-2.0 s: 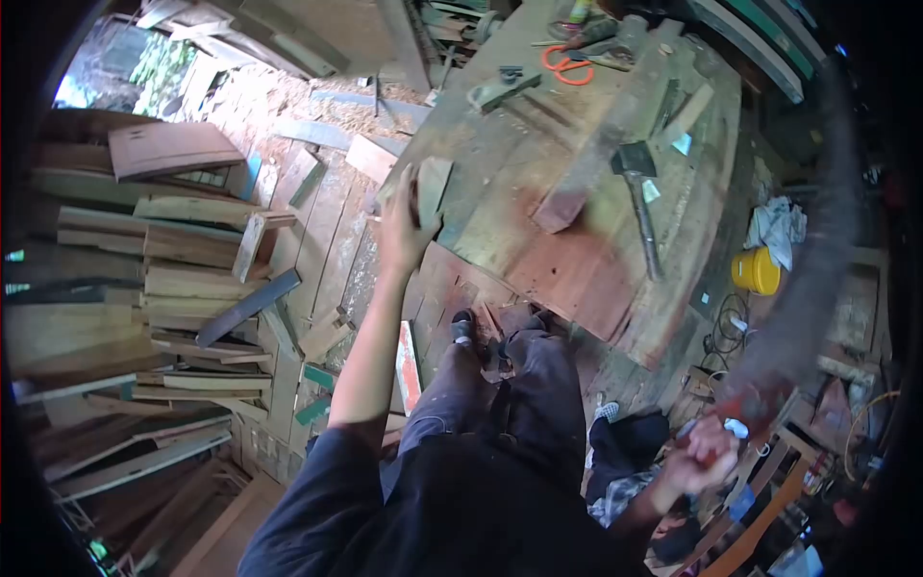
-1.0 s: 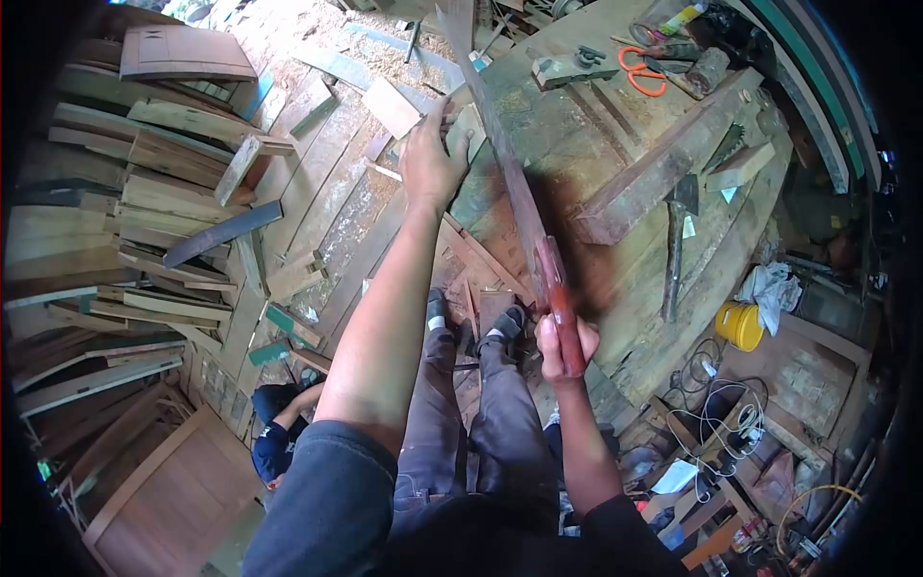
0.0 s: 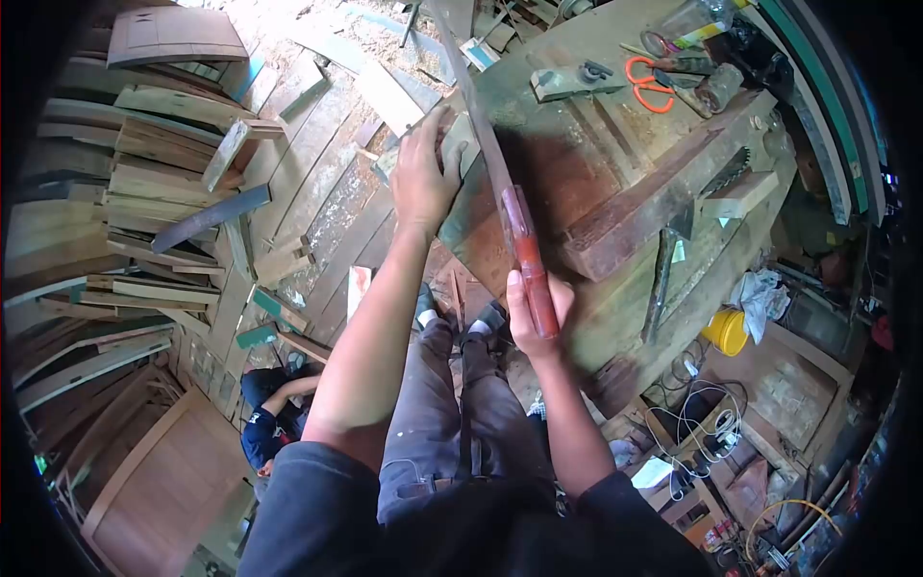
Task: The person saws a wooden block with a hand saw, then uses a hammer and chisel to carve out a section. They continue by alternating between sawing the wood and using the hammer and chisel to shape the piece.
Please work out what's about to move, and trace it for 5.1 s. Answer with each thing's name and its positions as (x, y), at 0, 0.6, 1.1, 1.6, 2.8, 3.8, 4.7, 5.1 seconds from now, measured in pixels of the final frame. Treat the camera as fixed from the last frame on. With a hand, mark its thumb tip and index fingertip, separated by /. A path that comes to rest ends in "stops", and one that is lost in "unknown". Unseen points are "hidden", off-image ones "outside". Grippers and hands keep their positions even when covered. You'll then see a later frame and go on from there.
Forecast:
small pale wooden block: (459, 147) (465, 134) (462, 141) (470, 138) (473, 120) (470, 113) (458, 155) (467, 144)
hand saw with red handle: (495, 159) (518, 174) (514, 189) (509, 145) (534, 201) (560, 245) (578, 322) (541, 181)
left hand: (460, 146)/(442, 109) (477, 146)/(455, 94) (471, 153)/(451, 100) (478, 165)/(469, 106) (478, 148)/(466, 87) (474, 136)/(464, 76) (452, 199)/(447, 117) (437, 109)/(406, 78)
right hand: (515, 276)/(518, 288) (546, 288)/(549, 301) (536, 299)/(538, 308) (515, 259)/(519, 274) (541, 301)/(542, 303) (571, 391)/(577, 384) (623, 503)/(607, 501) (560, 326)/(564, 327)

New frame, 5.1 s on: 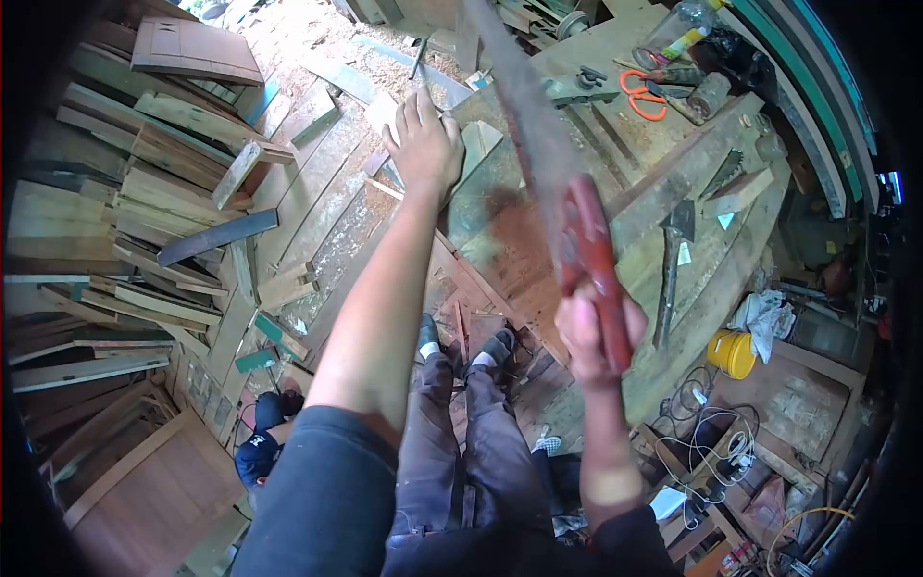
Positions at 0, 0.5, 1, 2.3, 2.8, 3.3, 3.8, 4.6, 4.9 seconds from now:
small pale wooden block: (475, 149) (468, 151) (479, 154) (466, 145) (464, 140) (456, 138) (455, 158) (448, 130) (447, 132)
hand saw with red handle: (545, 144) (482, 110) (511, 165) (511, 190) (526, 238) (546, 236) (539, 231) (485, 103) (467, 55)
left hand: (446, 114)/(418, 85) (452, 124)/(432, 104) (452, 126)/(437, 114) (447, 116)/(435, 114) (443, 107)/(432, 125) (436, 107)/(428, 117) (432, 131)/(413, 117) (425, 114)/(426, 135) (420, 111)/(423, 137)
right hand: (573, 301)/(577, 306) (496, 216)/(502, 229) (514, 300)/(520, 301) (530, 308)/(539, 316) (554, 403)/(564, 407) (580, 386)/(595, 396) (611, 428)/(617, 431) (569, 215)/(575, 220) (546, 121)/(565, 144)

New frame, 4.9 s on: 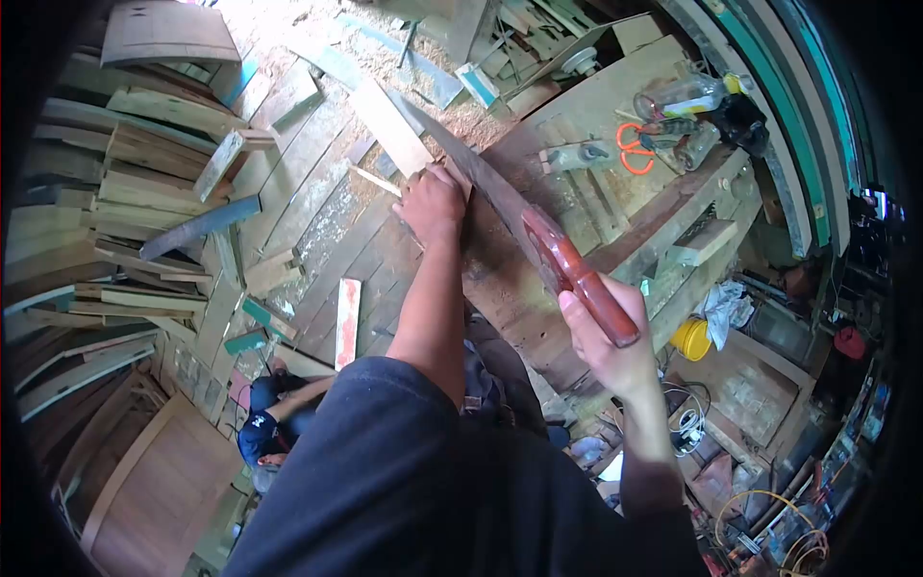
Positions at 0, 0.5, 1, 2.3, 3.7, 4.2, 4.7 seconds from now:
hand saw with red handle: (512, 209) (531, 245) (444, 160) (509, 234) (472, 163) (513, 255) (528, 290)
right hand: (563, 302)/(571, 314) (595, 361)/(604, 371) (476, 216)/(487, 220) (557, 335)/(558, 334) (516, 221)/(515, 231) (549, 366)/(543, 329) (557, 421)/(557, 401)

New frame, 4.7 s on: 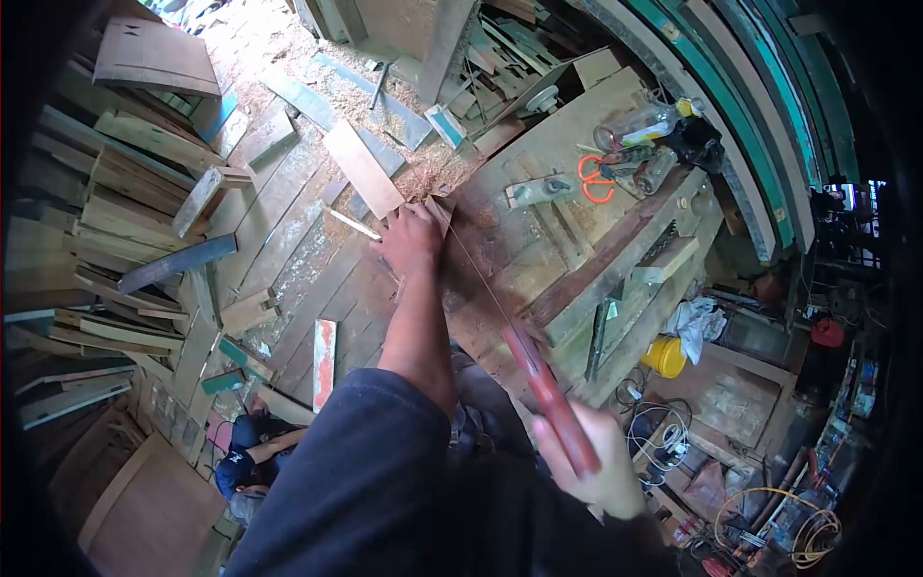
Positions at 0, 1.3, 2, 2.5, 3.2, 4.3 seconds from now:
hand saw with red handle: (502, 310) (511, 304) (499, 289) (439, 130) (598, 248) (684, 228)
right hand: (538, 427)/(536, 409) (574, 433)/(574, 427) (556, 419)/(553, 391) (489, 209)/(488, 203) (603, 373)/(622, 372) (726, 446)/(691, 458)

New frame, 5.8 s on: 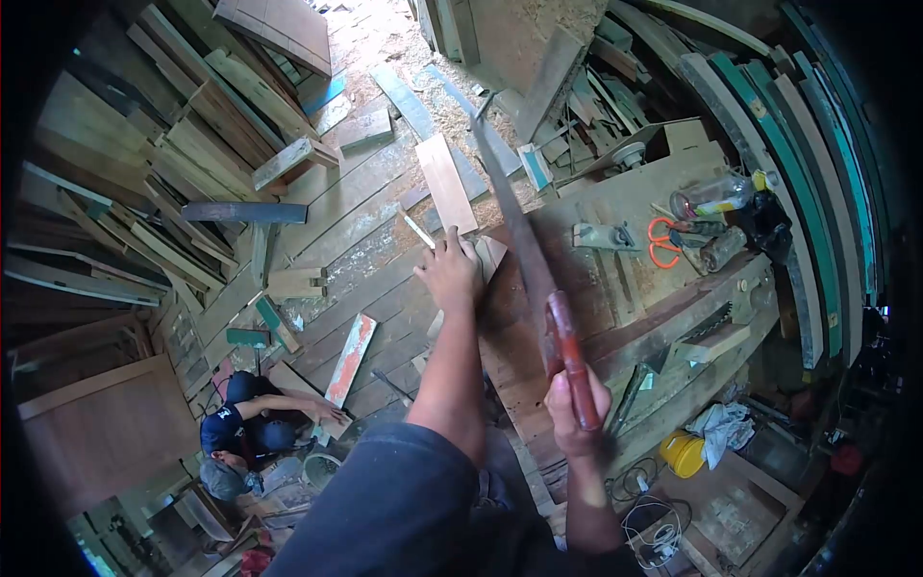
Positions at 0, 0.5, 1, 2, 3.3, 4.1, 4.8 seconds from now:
hand saw with red handle: (532, 267) (517, 268) (550, 252) (535, 310) (506, 242) (541, 206) (522, 208)
right hand: (554, 379)/(553, 380) (553, 366)/(556, 364) (575, 358)/(574, 365) (565, 426)/(575, 425) (525, 320)/(533, 290) (560, 120)/(571, 166) (488, 109)/(561, 192)

